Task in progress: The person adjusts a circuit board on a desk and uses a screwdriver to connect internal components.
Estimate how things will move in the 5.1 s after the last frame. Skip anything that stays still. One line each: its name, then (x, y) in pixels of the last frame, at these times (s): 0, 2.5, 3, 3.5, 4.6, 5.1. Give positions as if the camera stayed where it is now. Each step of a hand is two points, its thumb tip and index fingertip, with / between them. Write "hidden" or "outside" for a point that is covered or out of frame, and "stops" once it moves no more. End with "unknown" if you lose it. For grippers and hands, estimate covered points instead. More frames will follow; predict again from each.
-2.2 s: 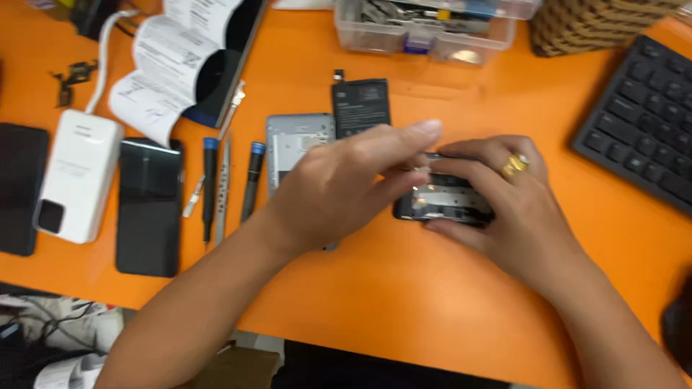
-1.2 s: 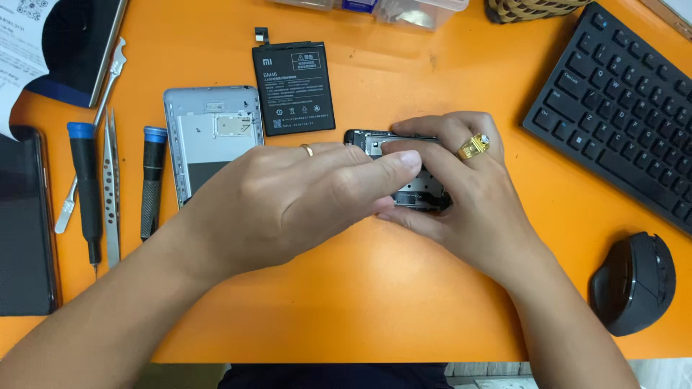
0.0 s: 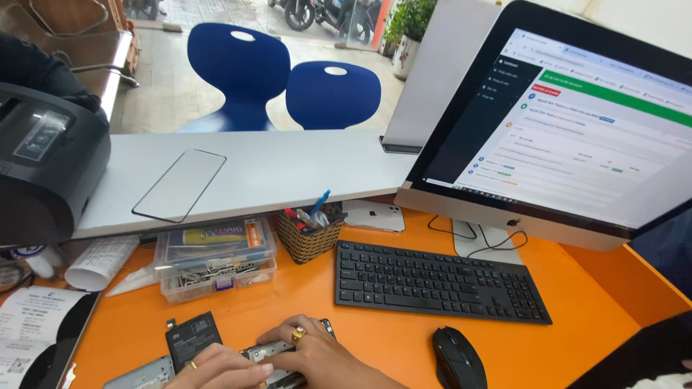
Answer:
opened phone chassis with circuit board: (279, 357) (280, 348) (280, 349) (282, 352) (287, 351) (296, 349)
right hand: outside/(255, 371) (265, 384)/(253, 371) outside/(252, 371) outside/(257, 375) (273, 382)/(255, 361) (276, 379)/(259, 351)

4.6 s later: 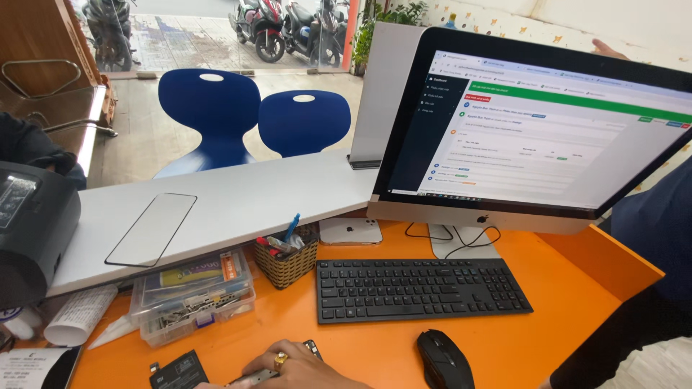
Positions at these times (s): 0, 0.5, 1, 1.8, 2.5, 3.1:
gold-handled screwdriver: hidden (175, 351) (192, 365) (150, 344) (176, 368) (210, 383)
right hand: outside/(239, 387) outside/(242, 376) outside outside outside/(256, 388) outside/(250, 356)

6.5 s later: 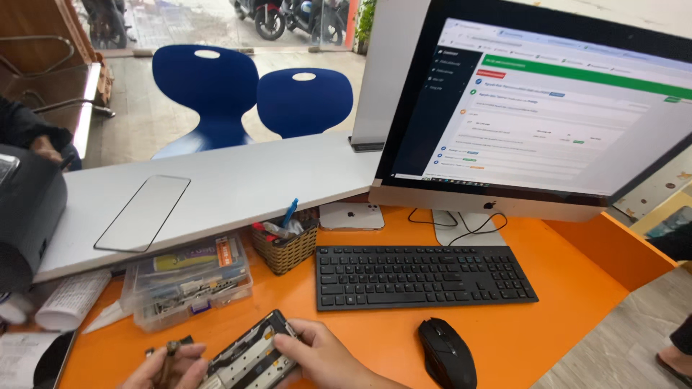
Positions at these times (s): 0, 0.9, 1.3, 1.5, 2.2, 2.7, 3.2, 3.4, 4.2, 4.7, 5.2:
opened phone chassis with circuit board: (247, 362) (215, 357) (217, 344) (213, 344) (212, 343) (213, 343) (218, 344) (220, 348) outside (275, 385) outside
gold-handled screwdriver: (166, 367) (114, 361) (109, 366) (102, 367) (103, 366) (104, 367) (116, 365) (122, 364) (63, 379) (115, 367) (147, 365)
left hand: (200, 358)/(198, 349) (139, 356)/(149, 335) (141, 355)/(144, 339) (135, 357)/(137, 340) (135, 356)/(138, 342) (142, 357)/(140, 339) (151, 356)/(152, 343) (158, 357)/(156, 350) (92, 358)/(92, 373) (137, 379)/(121, 377) outside/(149, 364)
right hand: (274, 336)/(262, 339) (261, 363)/(247, 344) (274, 348)/(253, 332) (269, 356)/(250, 333) (269, 356)/(251, 331) (267, 357)/(253, 325) (267, 357)/(255, 321) (268, 359)/(257, 321) outside/(248, 370) outside/(241, 375) outside/(232, 374)

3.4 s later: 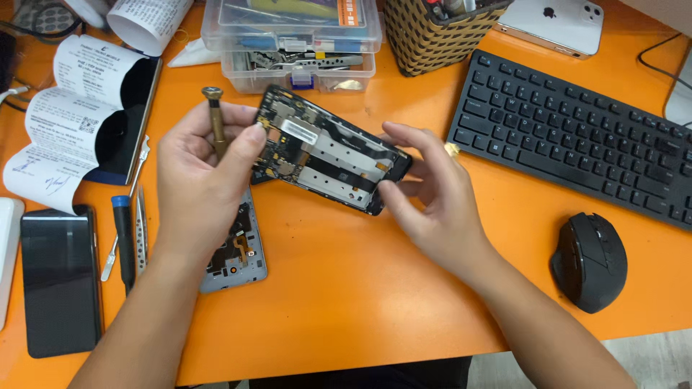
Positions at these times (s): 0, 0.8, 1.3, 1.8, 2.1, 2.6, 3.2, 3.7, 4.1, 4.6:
opened phone chassis with circuit board: (328, 149) (372, 212) (371, 206) (360, 208) (359, 206) (348, 207) (355, 210) stops
gold-handled screwdriver: (218, 124) (149, 115) (213, 123) (246, 134) (241, 118) (221, 123) (198, 114) (201, 118) (264, 170) (278, 167)
left hand: (260, 133)/(258, 123) (180, 102)/(183, 122) (236, 146)/(219, 137) (283, 183)/(248, 133) (285, 150)/(246, 115) (228, 127)/(214, 135) (209, 114)/(186, 120) (218, 126)/(211, 125) (312, 192)/(311, 176) (328, 190)/(314, 188)
right hand: (386, 188)/(387, 136) (375, 256)/(353, 186) (370, 256)/(344, 187) (363, 254)/(337, 184) (364, 249)/(338, 186) (296, 230)/(277, 215) (232, 233)/(227, 233) (231, 216)/(254, 237) (335, 176)/(337, 179) (334, 187)/(343, 188)

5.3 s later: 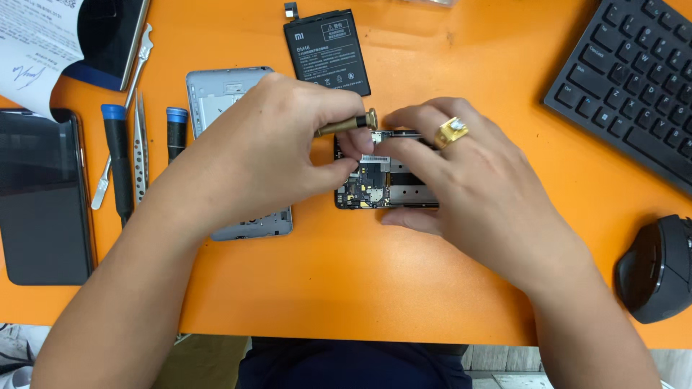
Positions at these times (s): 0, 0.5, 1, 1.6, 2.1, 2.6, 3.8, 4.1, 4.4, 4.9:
opened phone chassis with circuit board: (409, 171) (413, 170) (414, 168) (414, 166) (414, 166) (414, 167) (414, 156) (416, 156) (420, 150) (410, 166)
gold-handled screwdriver: (342, 125) (353, 133) (350, 134) (338, 135) (342, 154) (363, 182) (257, 105) (273, 121) (262, 119) (327, 110)
narrow black plastic bracket: (235, 173) (235, 173) (235, 173) (235, 173) (235, 173) (235, 173) (235, 173) (235, 173) (249, 193) (395, 155)
left hand: (348, 156)/(344, 163) (344, 167)/(348, 168) (353, 158)/(340, 166) (343, 148)/(316, 166) (332, 159)/(323, 180) (293, 174)/(313, 191) (255, 131)/(234, 141) (258, 152)/(246, 156) (262, 154)/(250, 170) (385, 137)/(366, 138)
right hand: (385, 222)/(380, 152) (392, 200)/(379, 188) (399, 193)/(375, 184) (407, 192)/(368, 182) (401, 191)/(376, 189) (383, 198)/(372, 167) (389, 201)/(366, 158) (388, 203)/(371, 147) (388, 199)/(380, 141) (387, 169)/(382, 164)

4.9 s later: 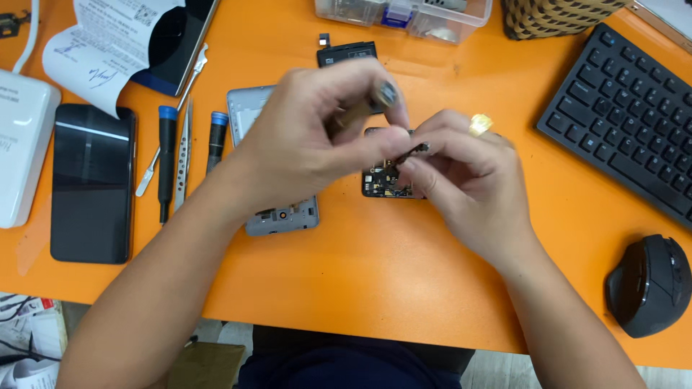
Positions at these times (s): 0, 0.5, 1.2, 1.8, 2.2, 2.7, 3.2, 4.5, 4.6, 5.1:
opened phone chassis with circuit board: (411, 173) (411, 173) (411, 173) (422, 163) (426, 168) (431, 168) (437, 167) (439, 161) stops
gold-handled screwdriver: (359, 110) (369, 136) (377, 151) (350, 138) (356, 142) (360, 143) (366, 146) (356, 113) (286, 41) (245, 6)
narrow black plastic bracket: (410, 153) (433, 148) (410, 156) (369, 153) (377, 157) (376, 157) (382, 159) (378, 157) (377, 159) (368, 157)
left hand: (404, 134)/(389, 134) (413, 185)/(388, 154) (393, 202)/(419, 120) (361, 197)/(371, 121) (364, 204)/(370, 129) (366, 201)/(367, 128) (371, 202)/(368, 135) (365, 134)/(349, 115) (323, 48)/(318, 80) outside/(244, 26)
right hand: (401, 168)/(397, 163) (421, 161)/(417, 139) (408, 161)/(413, 150) (406, 211)/(408, 131) (407, 212)/(416, 137) (415, 206)/(403, 146) (417, 198)/(400, 159) (417, 200)/(388, 152) (416, 199)/(386, 152) (411, 195)/(384, 152)

